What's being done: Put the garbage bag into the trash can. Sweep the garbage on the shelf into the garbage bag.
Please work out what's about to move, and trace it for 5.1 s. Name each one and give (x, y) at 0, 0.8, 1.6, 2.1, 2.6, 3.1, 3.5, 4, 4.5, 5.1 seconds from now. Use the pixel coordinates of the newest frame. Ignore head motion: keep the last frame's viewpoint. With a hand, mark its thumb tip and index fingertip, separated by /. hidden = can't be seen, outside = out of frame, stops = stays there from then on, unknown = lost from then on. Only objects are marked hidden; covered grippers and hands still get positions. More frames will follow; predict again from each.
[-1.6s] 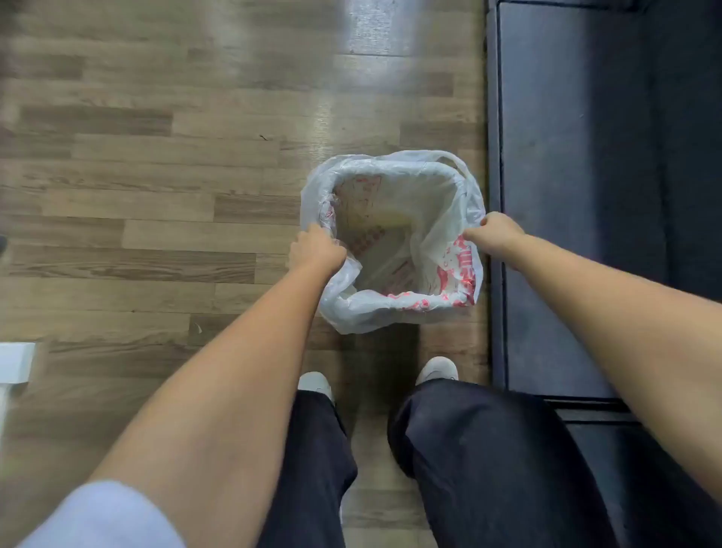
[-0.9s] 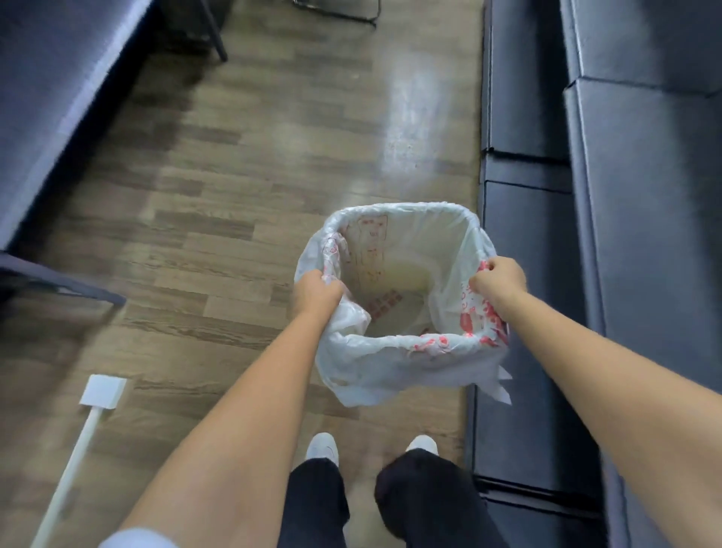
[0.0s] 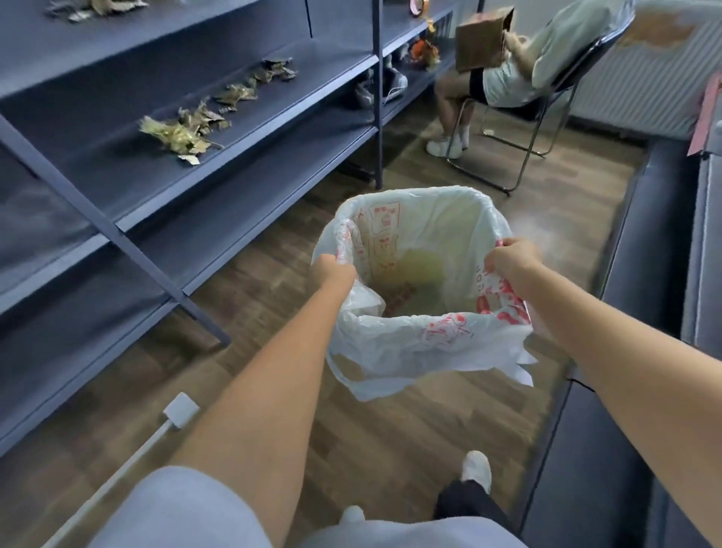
trash can lined with white plastic bag: (420, 285) (370, 168) (336, 91) (303, 71) (303, 65) (313, 65) (298, 58) (296, 50) (300, 46) (305, 50)
heap of torn cardboard: (116, 6) (116, 6) (116, 6) (116, 6) (116, 6) (116, 6) outside outside outside outside
left hand: (342, 266)/(338, 266) (304, 176)/(306, 184) (296, 108)/(301, 105) (275, 82)/(266, 85) (290, 77)/(276, 92) (304, 58)/(291, 75) (301, 46)/(287, 66) (291, 38)/(279, 52) (292, 37)/(283, 43) (294, 42)/(289, 47)
right hand: (494, 262)/(488, 260) (406, 126)/(408, 129) (340, 48)/(337, 58) (297, 32)/(299, 39) (277, 21)/(285, 23) outside outside outside outside (286, 4)/(262, 5)

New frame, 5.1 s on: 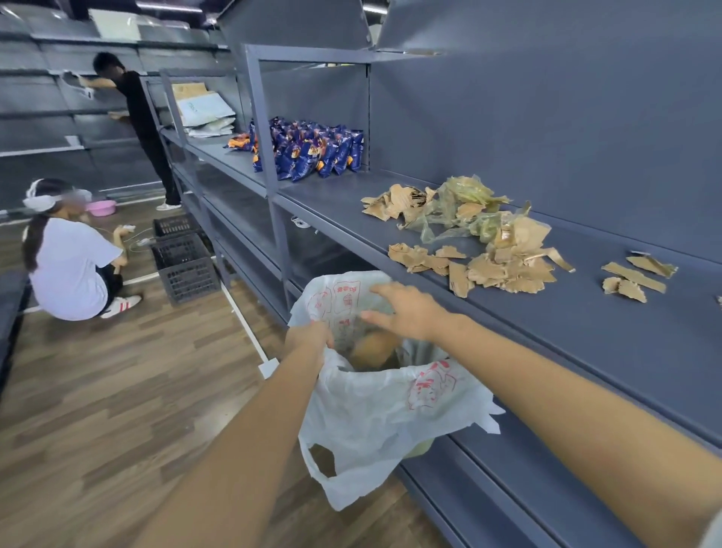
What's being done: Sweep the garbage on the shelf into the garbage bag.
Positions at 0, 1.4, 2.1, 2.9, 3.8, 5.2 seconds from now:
trash can lined with white plastic bag: (384, 382) (382, 380) (379, 373) (388, 376) (438, 423) (464, 426)
brown cardboard scrap: (408, 256) (408, 256) (371, 247) hidden hidden hidden
left hand: (325, 343)/(317, 337) (326, 341)/(311, 327) (322, 336)/(316, 320) (319, 345)/(306, 329) (372, 388)/(355, 373) (388, 370)/(402, 376)
right hand: (362, 315)/(373, 292) (362, 331)/(376, 328) (384, 296)/(374, 270) (435, 274)/(440, 257) (580, 290)/(591, 281) (660, 296)/(683, 275)

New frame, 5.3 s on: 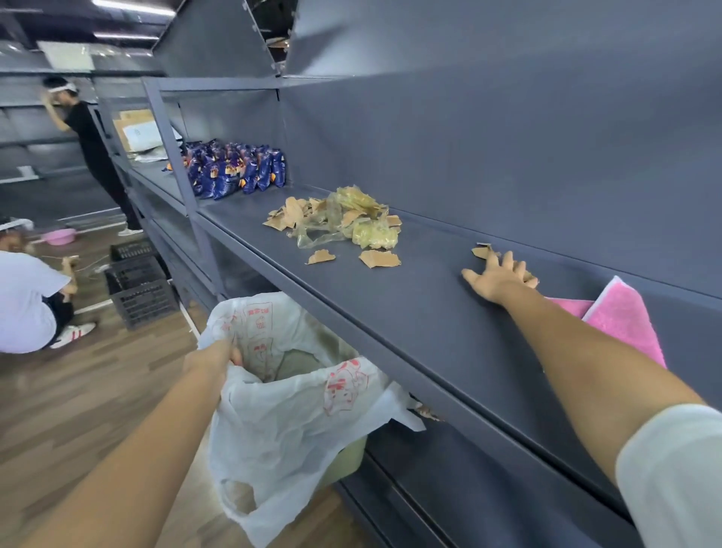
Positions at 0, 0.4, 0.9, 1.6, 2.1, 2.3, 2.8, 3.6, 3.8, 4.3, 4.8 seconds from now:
trash can lined with white plastic bag: (302, 401) (303, 400) (307, 402) (289, 402) (266, 371) (267, 363) (262, 359) stops
small wad of yellowish tape: (375, 233) (375, 233) (375, 233) (375, 233) (375, 233) (375, 233) (362, 232) (340, 236) (276, 259) hidden hidden
curled cardboard scrap: (483, 251) (517, 264) (468, 276) hidden hidden hidden hidden hidden hidden hidden hidden
left hand: (231, 358)/(232, 364) (231, 371)/(234, 368) (233, 376)/(229, 369) (221, 369)/(217, 359) (196, 346)/(201, 337) (198, 340)/(205, 335) (201, 330)/(196, 323) (193, 328)/(192, 318) stops
right hand: (466, 272)/(489, 254) (456, 255)/(474, 239) (399, 263)/(411, 262) (332, 279)/(340, 272) (445, 253)/(463, 245) (436, 243)/(457, 243) (355, 239)/(371, 218) (334, 255)/(342, 247) (282, 275)/(284, 262) (292, 266)/(317, 256) (330, 260)/(358, 251)

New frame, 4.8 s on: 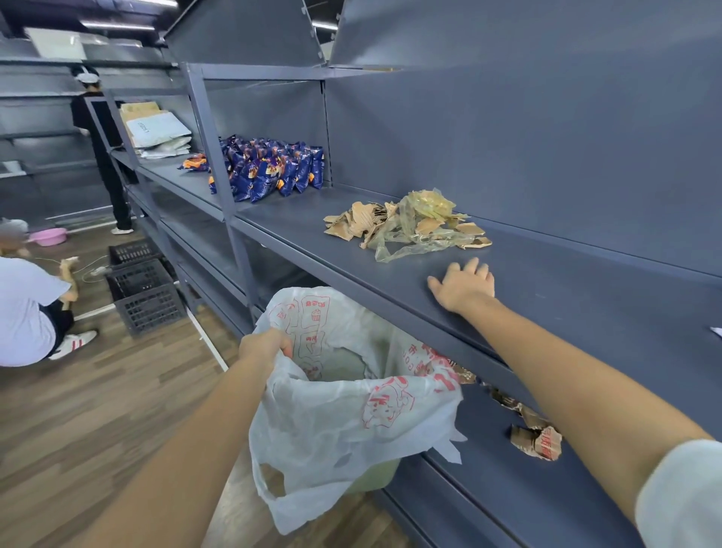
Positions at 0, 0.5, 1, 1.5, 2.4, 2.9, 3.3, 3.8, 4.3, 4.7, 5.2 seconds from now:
trash can lined with white plastic bag: (355, 398) (347, 404) (321, 377) (317, 352) (319, 361) (312, 359) (311, 363) (314, 356) (314, 355) (306, 360) (316, 352)
large tangle of yellowish tape: (420, 224) (420, 224) (420, 224) (408, 225) (346, 262) (332, 255) (314, 270) (302, 319) hidden hidden hidden
left hand: (282, 364)/(266, 347) (275, 370)/(263, 353) (253, 347)/(248, 334) (253, 316)/(261, 321) (257, 321)/(253, 311) (255, 319)/(251, 307) (252, 320)/(251, 312) (256, 318)/(254, 311) (257, 313)/(256, 303) (254, 316)/(252, 307) (255, 310)/(255, 307)
right hand: (432, 279)/(457, 267) (326, 321)/(339, 308) (377, 270)/(397, 207) (395, 248)/(412, 218) (346, 276)/(351, 266) (305, 287)/(317, 267) (258, 326)/(280, 317) (296, 268)/(295, 261) (393, 252)/(425, 245) (285, 297)/(300, 281) (401, 239)/(415, 232)

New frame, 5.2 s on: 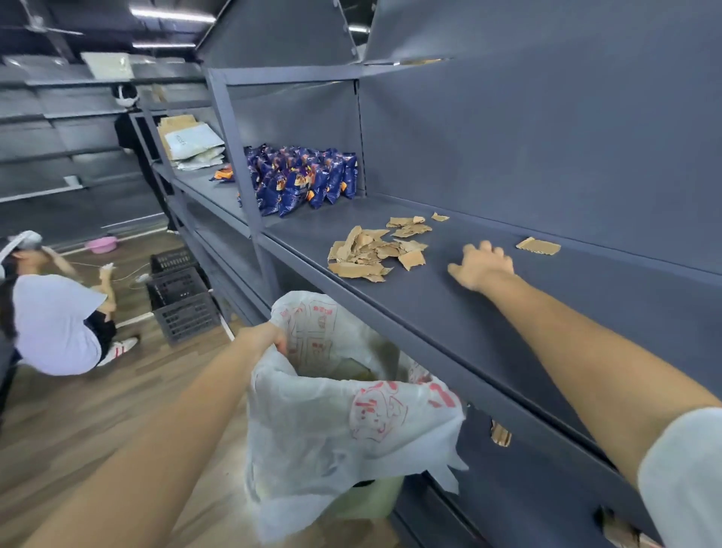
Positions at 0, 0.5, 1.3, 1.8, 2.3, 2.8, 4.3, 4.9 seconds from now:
trash can lined with white plastic bag: (350, 407) (352, 405) (339, 420) (300, 382) (309, 369) (312, 378) (309, 382) (299, 381)
pile of brown cardboard scraps: (367, 253) (367, 253) (367, 253) (366, 252) (371, 254) (359, 270) (305, 313) (302, 350)
left hand: (278, 355)/(278, 348) (277, 362)/(270, 359) (258, 376)/(256, 359) (230, 353)/(227, 339) (250, 337)/(241, 327) (254, 338)/(249, 323) (254, 340)/(255, 329) (225, 347)/(225, 328)
right hand: (453, 265)/(469, 255) (493, 252)/(516, 247) (324, 322)/(327, 291) (328, 276)/(341, 221) (335, 273)/(345, 254) (328, 290)/(339, 282) (306, 312)/(293, 305) (322, 292)/(320, 274)

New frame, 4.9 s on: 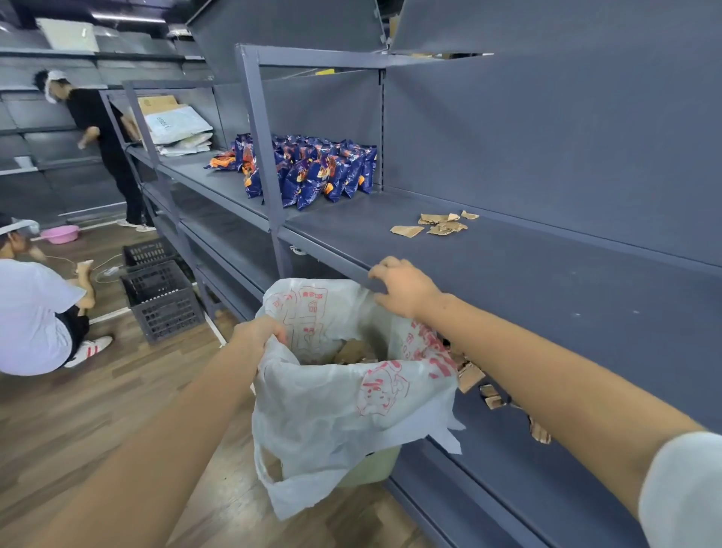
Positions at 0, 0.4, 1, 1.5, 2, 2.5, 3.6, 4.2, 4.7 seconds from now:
trash can lined with white plastic bag: (355, 386) (331, 353) (315, 338) (329, 339) (332, 338) (337, 351) outside outside outside
pile of brown cardboard scraps: (353, 353) (331, 322) (319, 312) (330, 311) (332, 311) (331, 322) hidden hidden hidden
small bunch of cardboard scraps: (440, 224) (441, 221) (435, 227) (417, 222) (406, 224) (370, 250) hidden hidden hidden
left hand: (278, 351)/(268, 331) (269, 316)/(262, 313) (255, 309)/(257, 310) (269, 311)/(268, 302) (274, 312)/(272, 305) (279, 318)/(269, 309) outside/(296, 531) outside outside
right hand: (378, 292)/(371, 273) (428, 227)/(441, 215) (433, 215)/(448, 212) (403, 225)/(406, 218) (393, 232)/(399, 221) (363, 262)/(362, 244) (407, 489)/(400, 472) (549, 537)/(536, 504) (685, 545)/(678, 520)

